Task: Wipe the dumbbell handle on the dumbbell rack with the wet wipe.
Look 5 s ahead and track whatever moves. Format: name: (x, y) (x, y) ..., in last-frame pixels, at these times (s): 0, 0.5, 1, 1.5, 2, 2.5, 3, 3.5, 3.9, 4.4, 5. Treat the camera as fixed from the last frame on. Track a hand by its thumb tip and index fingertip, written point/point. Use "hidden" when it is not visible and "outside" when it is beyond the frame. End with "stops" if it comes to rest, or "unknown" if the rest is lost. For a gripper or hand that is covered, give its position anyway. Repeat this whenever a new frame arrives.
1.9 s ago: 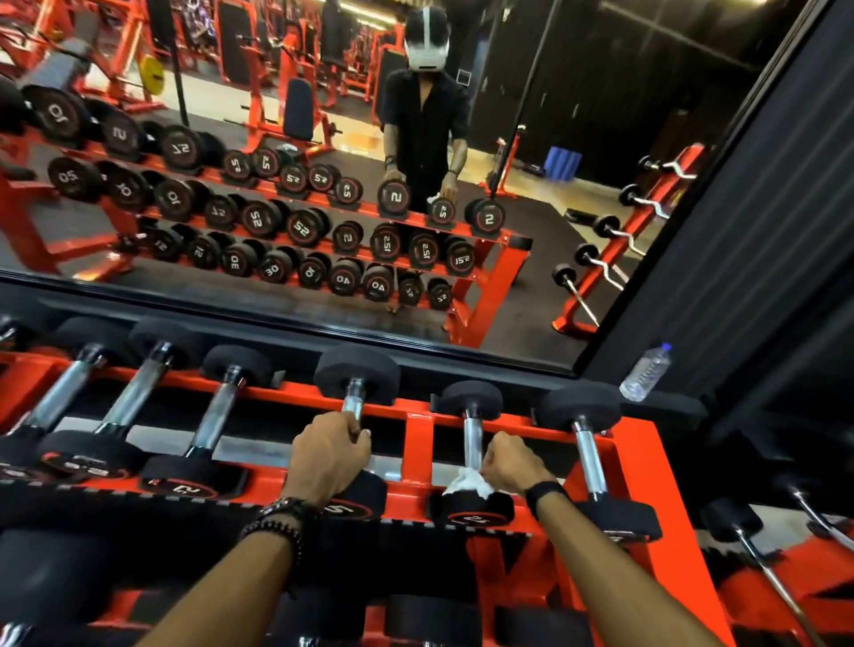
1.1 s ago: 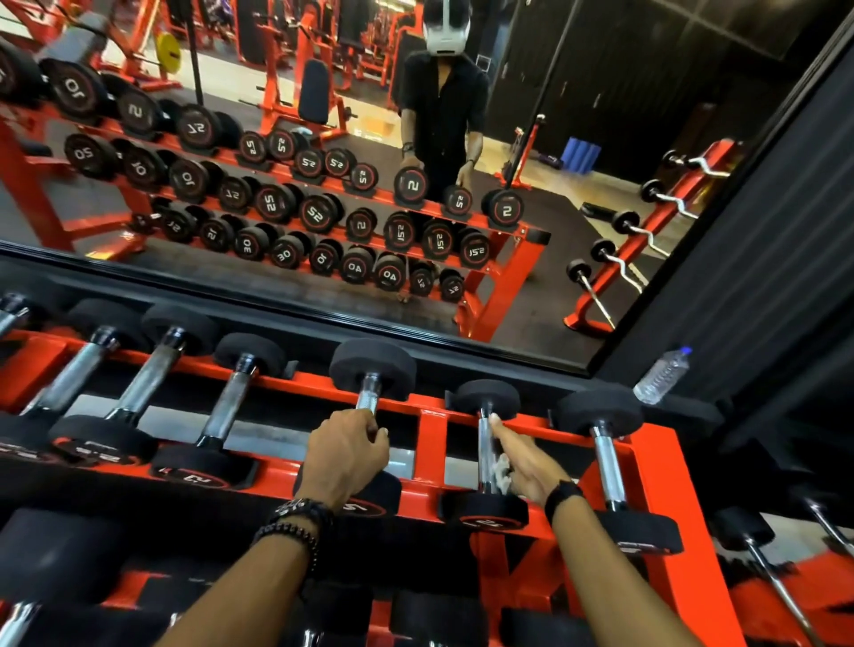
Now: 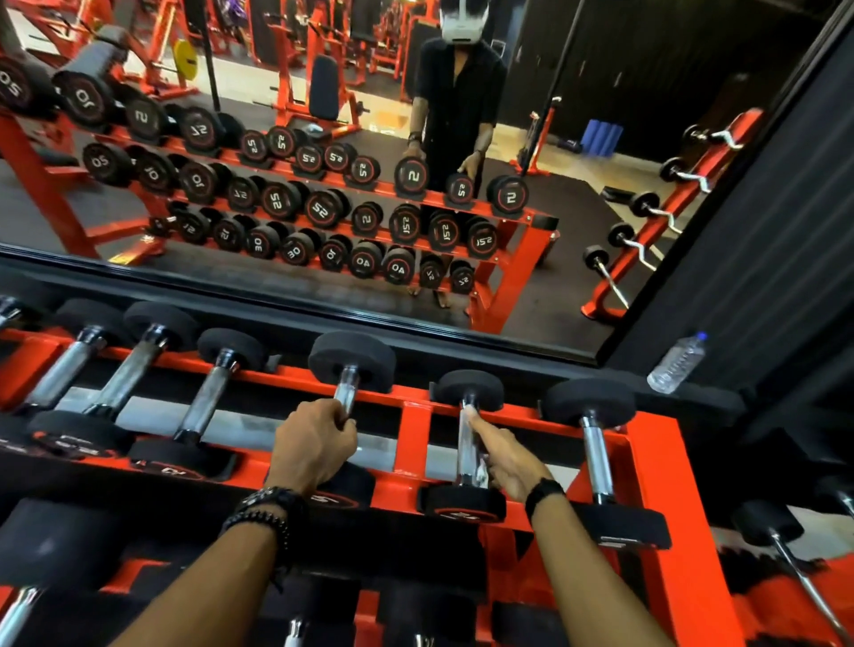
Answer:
white wet wipe: (480, 471) (482, 470) (457, 470) (455, 462) (474, 431) (472, 418) (477, 422) (460, 427) (455, 424) (455, 422) (471, 418)
right hand: (467, 404)/(470, 425) (465, 425)/(460, 436) (443, 431)/(448, 447) (443, 477)/(471, 448) (490, 434)/(493, 428) (484, 427)/(476, 425) (490, 432)/(478, 433) (455, 419)/(456, 420) (444, 407)/(448, 412) (438, 434)/(450, 431) (475, 425)/(480, 416)

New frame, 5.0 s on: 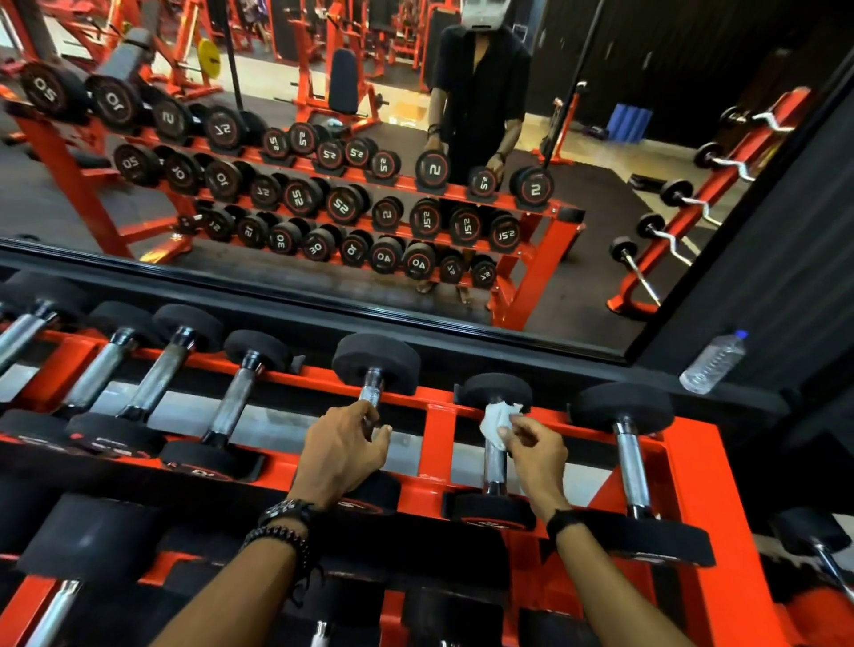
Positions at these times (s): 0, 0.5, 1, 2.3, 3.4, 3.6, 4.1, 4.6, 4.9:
white wet wipe: (498, 423) (499, 405) (482, 407) (497, 414) (772, 543) (800, 561) outside (808, 573) (740, 534)
left hand: (388, 425)/(373, 430) (393, 424)/(378, 430) (390, 424)/(376, 434) (396, 426)/(379, 430) (641, 599)/(603, 576) (686, 641)/(640, 607) outside/(691, 623) (740, 642)/(664, 539) (777, 640)/(642, 526)
right hand: (502, 429)/(507, 420) (474, 410)/(481, 413) (478, 405)/(499, 423) (497, 421)/(499, 430) (779, 553)/(792, 550) (813, 572)/(822, 564) outside (823, 576)/(823, 572) (765, 532)/(736, 516)

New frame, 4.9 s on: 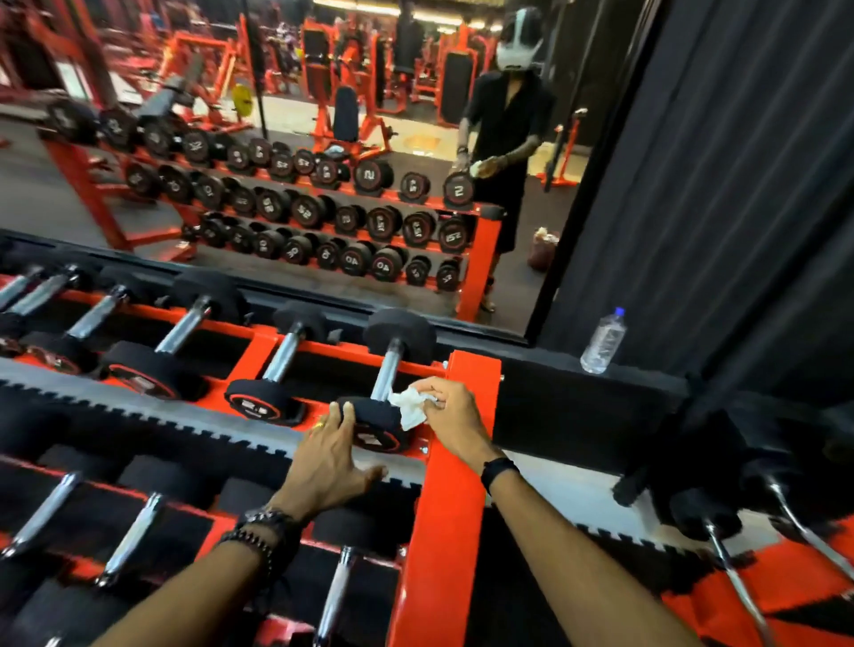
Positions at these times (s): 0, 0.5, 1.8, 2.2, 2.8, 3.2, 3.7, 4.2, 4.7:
white wet wipe: (411, 407) (404, 390) hidden (365, 401) (385, 399) (381, 389) (391, 374) (395, 398) (391, 363)
left hand: (387, 468)/(344, 402) (394, 437)/(349, 417) (405, 424)/(338, 404) (399, 428)/(352, 419) (408, 427)/(356, 418) (404, 426)/(360, 419) (403, 423)/(339, 404) (401, 429)/(331, 403) (408, 390)/(339, 402)
right hand: (434, 408)/(410, 393) (420, 380)/(399, 373) unknown

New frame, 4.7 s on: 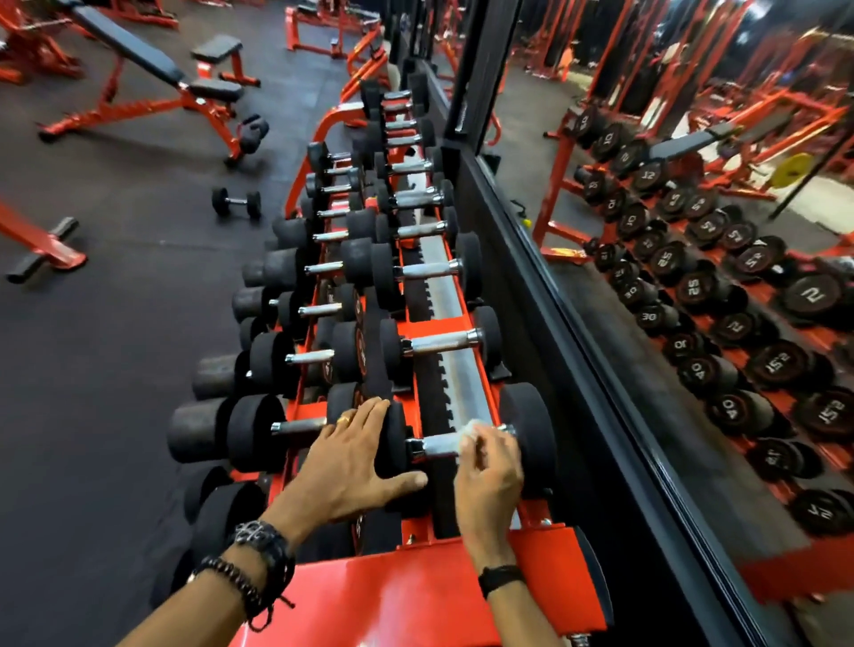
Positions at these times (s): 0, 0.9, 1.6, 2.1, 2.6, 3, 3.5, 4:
white wet wipe: (470, 434) (437, 430) (473, 442) (462, 437) (433, 424) (469, 424) (473, 425) (505, 445)
left hand: (421, 462)/(388, 400) (399, 418)/(401, 417) (400, 413)/(402, 414) stops
right hand: (465, 440)/(464, 428) (437, 433)/(428, 426) (476, 443)/(480, 436) (445, 462)/(457, 432) (442, 444)/(437, 427) (481, 406)/(464, 416) (483, 421)/(481, 432) (497, 461)/(493, 457)

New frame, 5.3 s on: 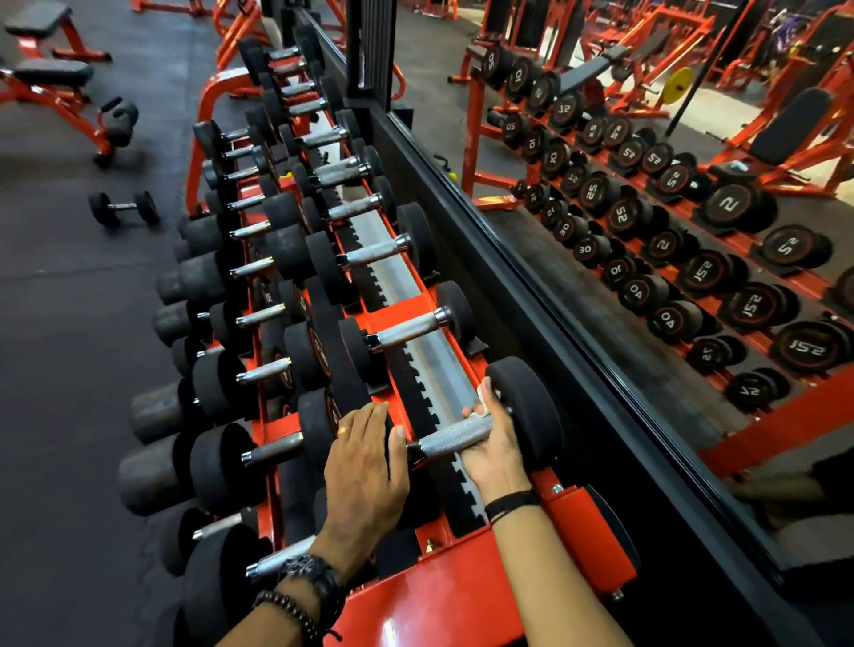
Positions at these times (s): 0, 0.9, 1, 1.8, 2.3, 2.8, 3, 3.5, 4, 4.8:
white wet wipe: (478, 407) (503, 436) (500, 436) (371, 592) outside outside outside (149, 588) (152, 570) (193, 588)
left hand: (392, 426)/(388, 417) (392, 427)/(388, 421) (392, 427)/(388, 422) outside/(257, 616) outside outside outside outside (67, 485)/(94, 484) (168, 449)/(180, 438)
right hand: (483, 375)/(478, 394) (482, 440)/(471, 431) (485, 443)/(472, 439) (387, 590)/(399, 588) outside outside outside (165, 571)/(152, 568) (174, 561)/(163, 557) (204, 577)/(211, 584)

